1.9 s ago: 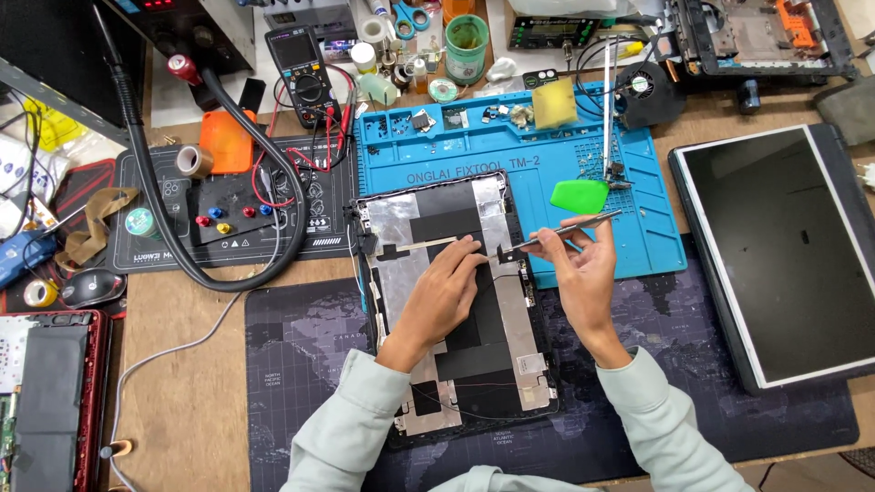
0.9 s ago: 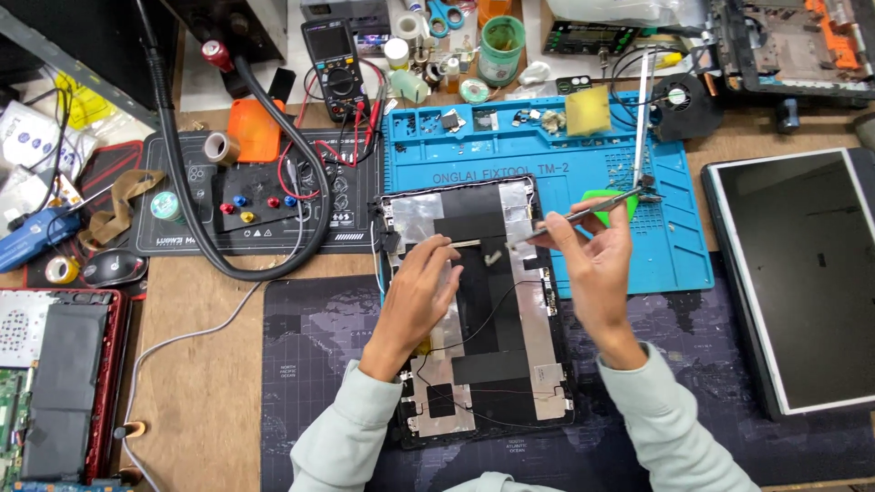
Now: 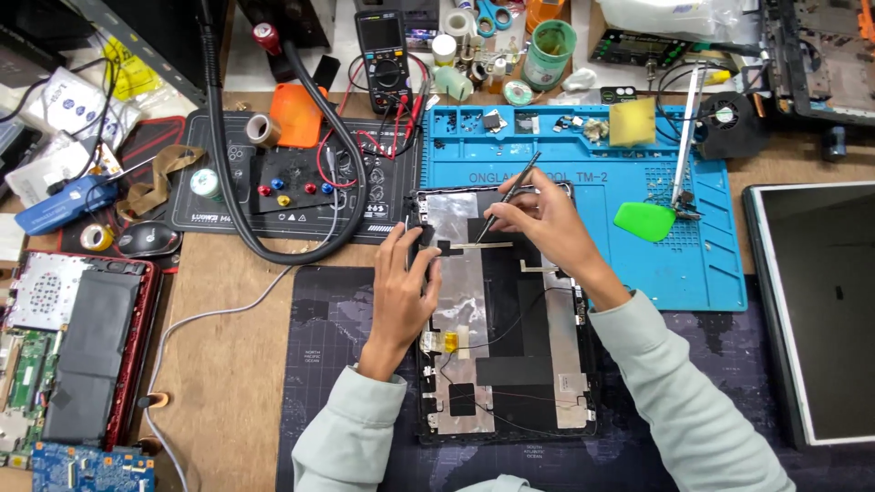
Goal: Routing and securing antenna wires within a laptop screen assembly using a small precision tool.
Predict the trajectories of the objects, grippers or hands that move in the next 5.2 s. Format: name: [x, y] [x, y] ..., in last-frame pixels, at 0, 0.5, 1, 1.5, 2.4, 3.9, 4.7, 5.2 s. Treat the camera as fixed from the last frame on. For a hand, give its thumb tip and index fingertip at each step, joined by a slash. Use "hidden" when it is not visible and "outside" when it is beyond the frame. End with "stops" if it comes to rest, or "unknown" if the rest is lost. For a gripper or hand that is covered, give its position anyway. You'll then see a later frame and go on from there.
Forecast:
metal tweezers: [507, 198] [488, 199] [466, 199] [464, 202] [471, 273] [452, 311] [470, 297] [468, 248]
display ribbon cable with yellow-taped connector: [443, 250] [443, 250] [443, 250] [435, 248] [426, 269] stops
left hand: [436, 260]/[437, 253] [424, 257]/[417, 229] [415, 256]/[414, 229] [415, 256]/[415, 232] [422, 269]/[428, 247] [434, 399]/[439, 391] [437, 312]/[443, 324] [437, 309]/[442, 320]
right hand: [494, 208]/[501, 189] [475, 211]/[480, 193] [453, 208]/[457, 194] [451, 203]/[455, 194] [455, 286]/[462, 266] [434, 330]/[443, 318] [455, 302]/[458, 291] [453, 250]/[465, 243]

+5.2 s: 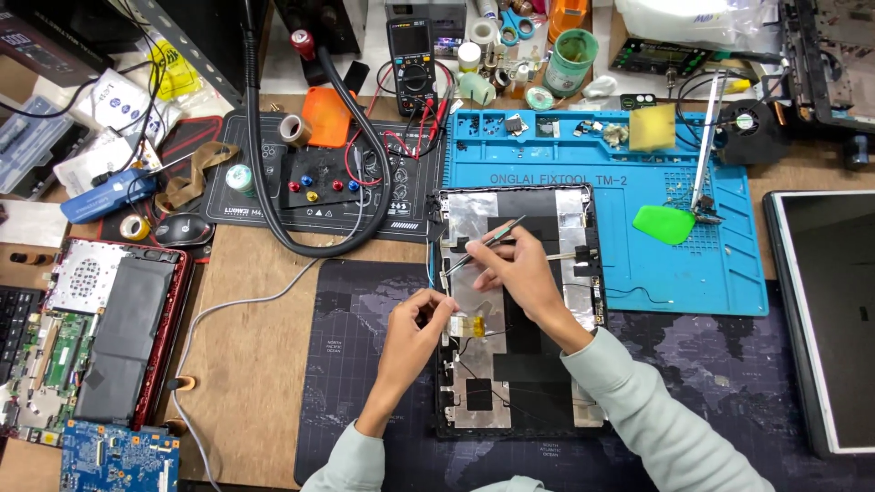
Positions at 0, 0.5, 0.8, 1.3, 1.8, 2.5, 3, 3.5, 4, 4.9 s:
metal tweezers: [485, 245] [488, 231] [529, 196] [511, 224] [614, 189] outside [775, 231] [549, 175] [481, 172] [482, 171]
display ribbon cable with yellow-taped connector: [448, 268] [458, 265] [505, 228] [476, 263] [543, 214] [749, 241] [663, 251] stops
left hand: [454, 303]/[459, 314] [445, 293]/[453, 298] [444, 296]/[451, 300] [438, 293]/[450, 296] [465, 279]/[470, 279] [625, 274]/[624, 278] [533, 252]/[537, 251] [411, 189]/[425, 186] [420, 211]/[431, 199] [427, 201]/[432, 199]
right hand: [471, 246]/[483, 241] [475, 229]/[487, 225] [522, 192]/[532, 191] [501, 226]/[508, 216] [608, 186]/[611, 177] [837, 233]/[871, 233] [733, 224]/[757, 221] [537, 177]/[539, 172] [466, 179]/[468, 170] [469, 174]/[474, 169]

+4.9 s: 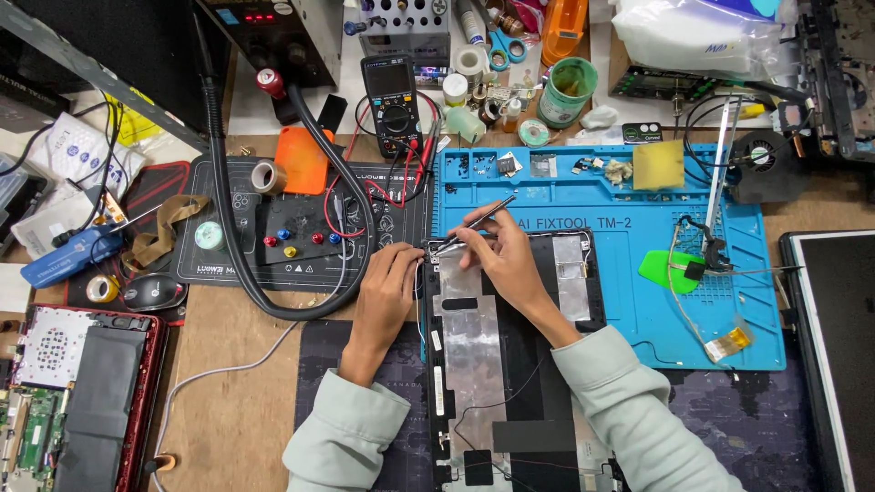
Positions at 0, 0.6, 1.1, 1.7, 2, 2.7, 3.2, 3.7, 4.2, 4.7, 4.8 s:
white antenna wire: [417, 303] [417, 303] [417, 307] [422, 308] [419, 308] [390, 403] [493, 241] [482, 326] [523, 283] stops
left hand: [416, 257]/[422, 255] [417, 258]/[421, 255] [417, 258]/[421, 254] [427, 255]/[428, 259] [423, 252]/[428, 256] [404, 311]/[412, 332] [370, 331]/[402, 345] [385, 245]/[406, 242] [410, 242]/[425, 241] [418, 243]/[427, 241] [420, 245]/[428, 240]
right hand: [461, 230]/[466, 221] [461, 226]/[464, 218] [462, 226]/[466, 219] [465, 228]/[468, 221] [470, 227]/[475, 219] [476, 230]/[481, 220] [458, 243]/[466, 230] [452, 247]/[456, 235] [471, 232]/[477, 226] stops

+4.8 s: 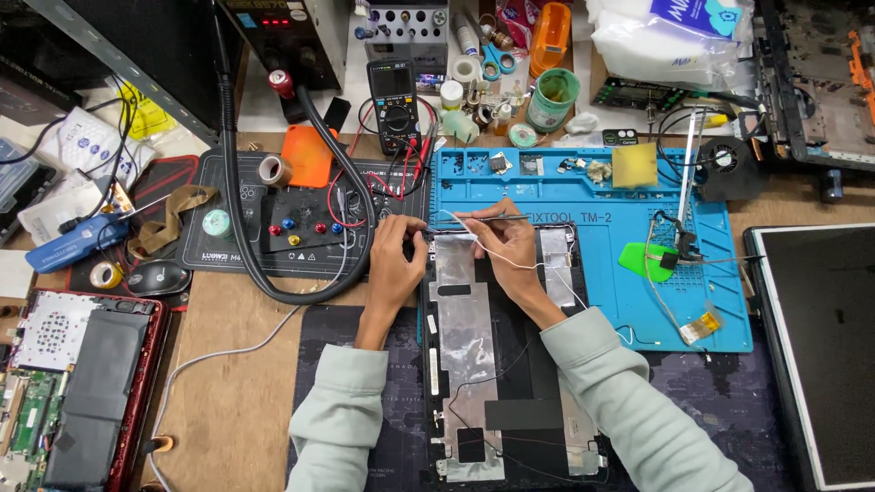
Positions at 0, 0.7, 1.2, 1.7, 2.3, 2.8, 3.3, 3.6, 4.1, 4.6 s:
metal tweezers: [479, 223] [490, 215] [494, 211] [532, 211] [514, 319] [558, 343] [555, 222] stops
white antenna wire: [517, 265] [510, 286] [519, 281] [578, 230] [530, 298] [494, 308] [505, 324] [506, 325] stops
left hand: [418, 234]/[426, 230] [427, 239]/[431, 235] [434, 235]/[435, 234] [439, 236]/[438, 237] [473, 249]/[476, 250] [481, 245]/[485, 239] [499, 239]/[499, 228] [499, 238]/[499, 231] [502, 235]/[507, 230] [511, 243]/[513, 231]
right hand: [466, 220]/[475, 218] [481, 212]/[488, 209] [487, 210]/[491, 210] [535, 205]/[540, 201] [520, 305]/[515, 311] [554, 343]/[539, 345] [550, 224]/[553, 214] stops

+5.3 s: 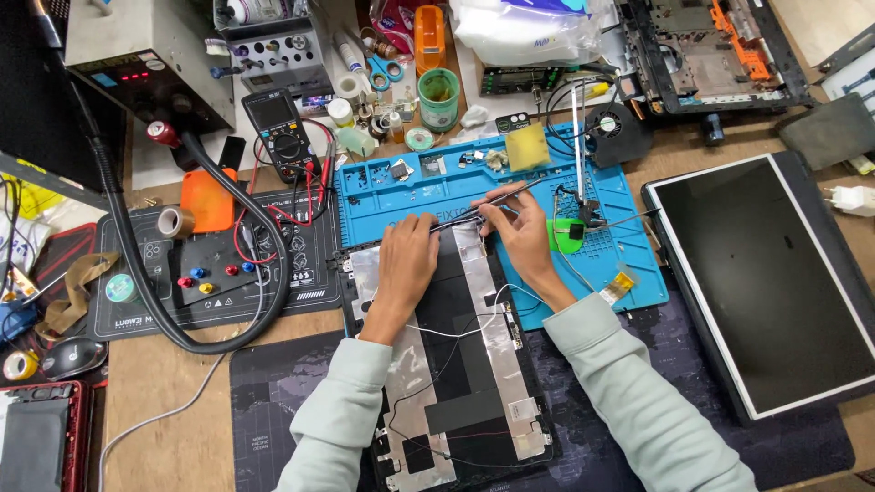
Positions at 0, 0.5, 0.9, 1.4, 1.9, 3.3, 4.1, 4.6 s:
metal tweezers: [489, 204] [484, 207] [490, 202] [505, 201] [525, 207] [523, 207] [530, 207] [536, 206]
white antenna wire: [437, 332] [447, 331] [447, 330] [450, 340] [455, 341] [448, 333] stops
left hand: [437, 234]/[436, 222] [437, 228]/[438, 227] [436, 227]/[442, 226] [456, 232]/[451, 229] [460, 228]/[462, 217] [470, 221]/[468, 224] [468, 223]/[469, 223] [464, 226]/[469, 223]
right hand: [484, 205]/[490, 196] [473, 210]/[477, 203] [481, 203]/[486, 197] [506, 197]/[511, 192] [521, 206]/[526, 204] [510, 208]/[515, 206] [521, 207]/[526, 204] [527, 204]/[531, 203]

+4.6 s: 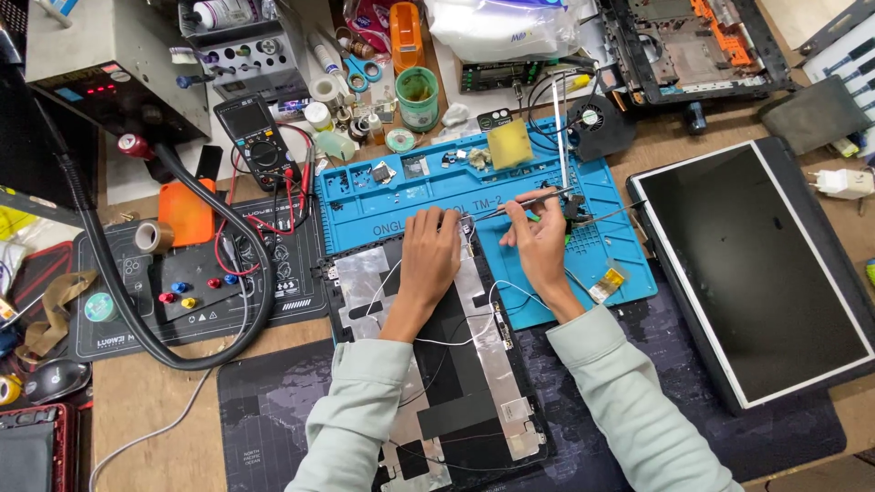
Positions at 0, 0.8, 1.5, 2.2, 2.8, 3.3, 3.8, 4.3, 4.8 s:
black laptop lid with foil lining: [435, 361] [435, 361] [435, 361] [435, 361] [435, 361] [435, 361] [435, 364] [415, 349] [462, 318]
metal tweezers: [522, 204] [545, 213] [527, 292] [487, 325] [519, 311] [523, 299] [527, 298] [467, 413] [579, 368]
white antenna wire: [437, 342] [421, 396] [421, 396] [421, 396] [421, 396] [421, 396] [421, 396] [410, 387] [487, 355]
left hand: [451, 227]/[456, 223] [450, 247]/[452, 226] [405, 323]/[408, 304] [350, 323]/[351, 313] [365, 369]/[332, 342] [353, 367]/[337, 339] [346, 365]/[354, 350] [328, 361]/[329, 343] [382, 329]/[369, 309]
right hand: [513, 202]/[517, 201] [542, 204]/[532, 204] [525, 312]/[526, 299] [458, 352]/[466, 340] [501, 325]/[513, 302] [507, 318]/[507, 296] [515, 311]/[517, 302] [459, 439]/[444, 410] [556, 377]/[544, 363]

